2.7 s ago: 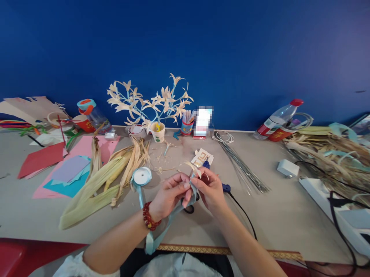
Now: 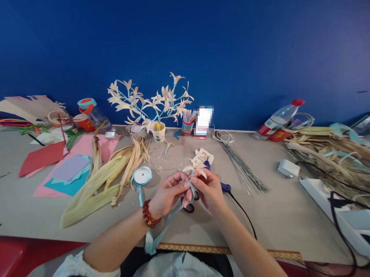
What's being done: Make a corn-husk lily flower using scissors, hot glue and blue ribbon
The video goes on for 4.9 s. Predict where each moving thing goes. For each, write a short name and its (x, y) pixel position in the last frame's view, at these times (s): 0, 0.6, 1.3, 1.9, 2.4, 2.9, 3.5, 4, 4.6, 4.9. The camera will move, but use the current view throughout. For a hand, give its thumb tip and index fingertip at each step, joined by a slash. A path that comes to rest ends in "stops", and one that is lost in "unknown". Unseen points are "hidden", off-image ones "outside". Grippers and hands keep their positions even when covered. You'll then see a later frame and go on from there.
corn-husk lily flower: (195, 169) (193, 167) (189, 170) (185, 170) stops
left hand: (189, 182)/(188, 184) (189, 182)/(188, 183) (185, 175)/(185, 173) (186, 176)/(184, 178) (185, 175)/(183, 174) (186, 177)/(183, 178) stops
right hand: (192, 179)/(195, 179) (192, 177)/(196, 179) (189, 178)/(191, 179) (186, 181)/(188, 182) stops

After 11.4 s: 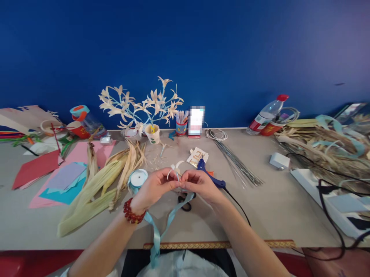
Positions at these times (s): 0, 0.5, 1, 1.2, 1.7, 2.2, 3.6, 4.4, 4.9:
corn-husk lily flower: (175, 169) (171, 173) (156, 209) (143, 215) (139, 224) (147, 227) (149, 223) (147, 222) (147, 221)
light blue ribbon: (166, 227) (168, 226) (175, 217) (172, 219) (164, 222) (162, 228) stops
blue hot glue gun: (210, 176) (210, 176) (210, 176) (210, 176) (210, 176) (206, 175) (215, 211) (206, 214) (206, 214)
left hand: (181, 183)/(179, 182) (178, 184)/(177, 186) (163, 193)/(169, 193) (157, 193)/(160, 195) (155, 201)/(158, 203) (161, 206)/(165, 206) (163, 204)/(164, 203) stops
right hand: (181, 184)/(184, 185) (180, 186)/(181, 188) (186, 199)/(186, 196) (188, 186)/(186, 193) (203, 205)/(205, 219) (214, 184)/(211, 171) (208, 224)/(202, 222) (203, 223)/(201, 218) (203, 224)/(201, 222)

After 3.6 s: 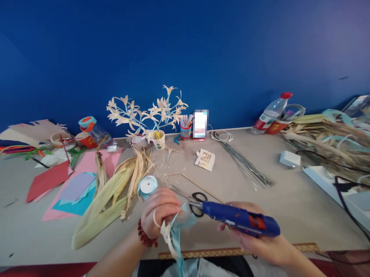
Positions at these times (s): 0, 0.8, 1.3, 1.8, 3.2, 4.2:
corn-husk lily flower: (166, 232) (164, 231) (164, 230) (164, 230) (161, 228) (165, 223)
blue hot glue gun: (237, 218) (227, 221) (226, 221) (226, 219) (226, 218) (238, 205)
right hand: (226, 231)/(220, 229) (220, 229)/(217, 224) (220, 230)/(218, 229) (218, 230)/(219, 225) (220, 227)/(225, 233) (221, 210)/(221, 213)

